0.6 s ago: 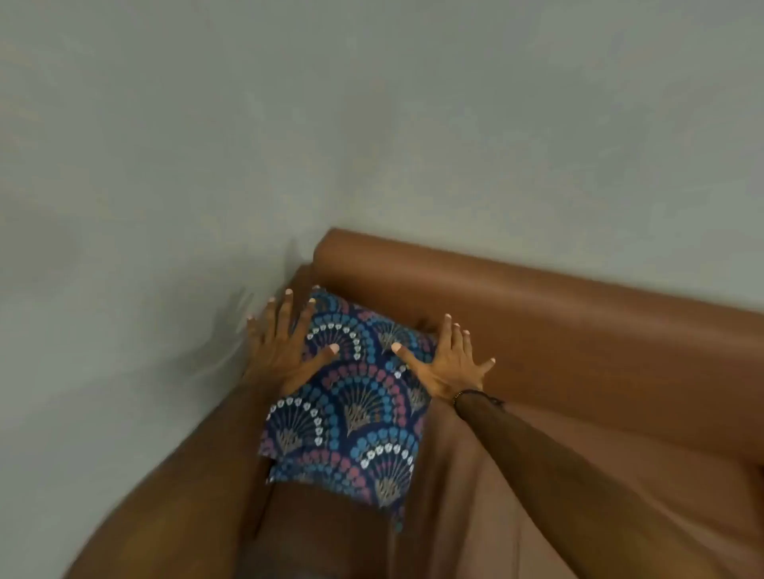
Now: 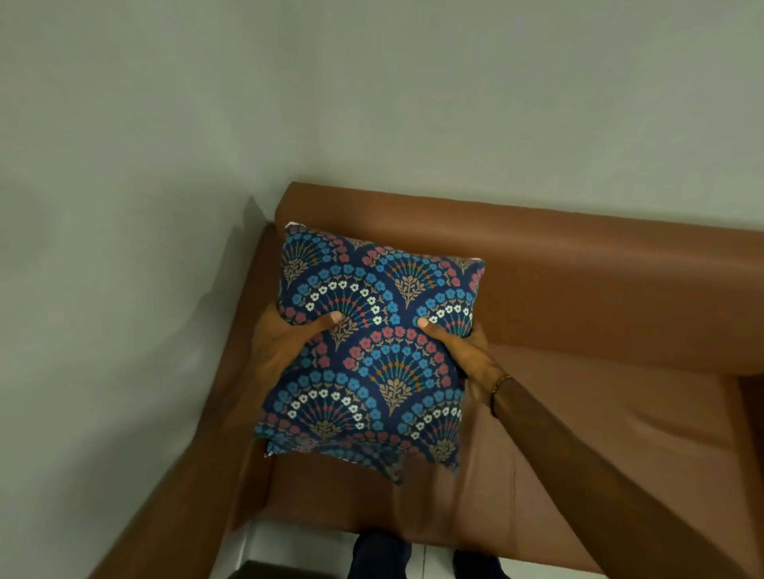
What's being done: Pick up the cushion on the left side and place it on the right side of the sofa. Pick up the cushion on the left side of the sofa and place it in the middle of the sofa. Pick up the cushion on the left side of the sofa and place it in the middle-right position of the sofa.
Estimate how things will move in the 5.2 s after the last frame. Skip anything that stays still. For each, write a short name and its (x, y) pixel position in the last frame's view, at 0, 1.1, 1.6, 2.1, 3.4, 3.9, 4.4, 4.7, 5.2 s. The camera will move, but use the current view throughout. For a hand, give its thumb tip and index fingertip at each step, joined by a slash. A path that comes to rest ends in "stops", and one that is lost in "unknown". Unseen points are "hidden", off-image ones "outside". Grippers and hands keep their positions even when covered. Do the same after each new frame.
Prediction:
blue fan-patterned cushion: (372, 344) (724, 349) (744, 366) stops
blue fan-patterned cushion: (346, 454) (346, 454) (346, 454) (350, 384) (548, 342) (557, 344) stops
blue fan-patterned cushion: hidden hidden hidden hidden (376, 379) (350, 380) (361, 311) (362, 313) (342, 311)
left hand: (342, 315)/(300, 298) (708, 385)/(667, 344) unknown
right hand: (418, 326)/(443, 316) outside unknown

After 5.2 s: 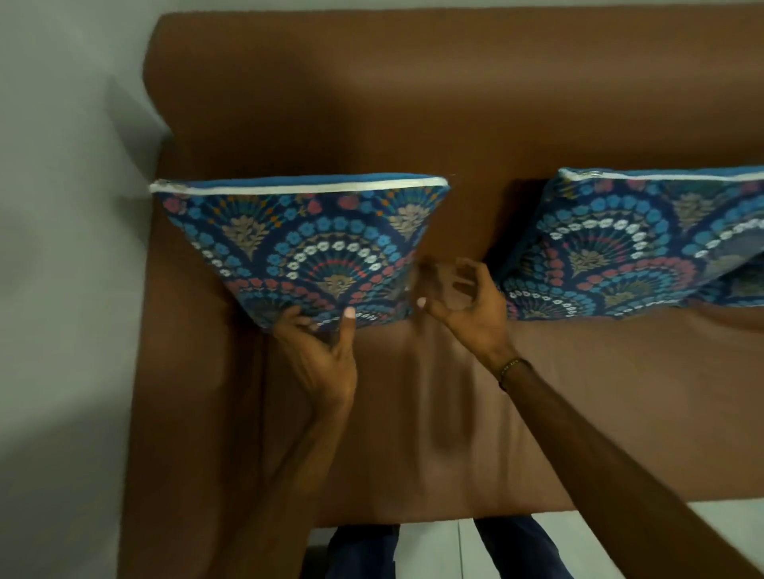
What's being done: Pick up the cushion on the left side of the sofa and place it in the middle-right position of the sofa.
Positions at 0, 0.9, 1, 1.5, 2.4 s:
blue fan-patterned cushion: (734, 286) (734, 286) (734, 286) (734, 286) outside
blue fan-patterned cushion: (627, 245) (594, 243) (599, 241) (633, 242) outside
blue fan-patterned cushion: (313, 253) (257, 274) stops
left hand: (351, 307)/(309, 306) (577, 264)/(512, 228) (576, 264)/(514, 228) (736, 301)/(718, 279) outside
right hand: (419, 301)/(451, 262) (706, 264)/(709, 233) (704, 262)/(705, 234) outside outside

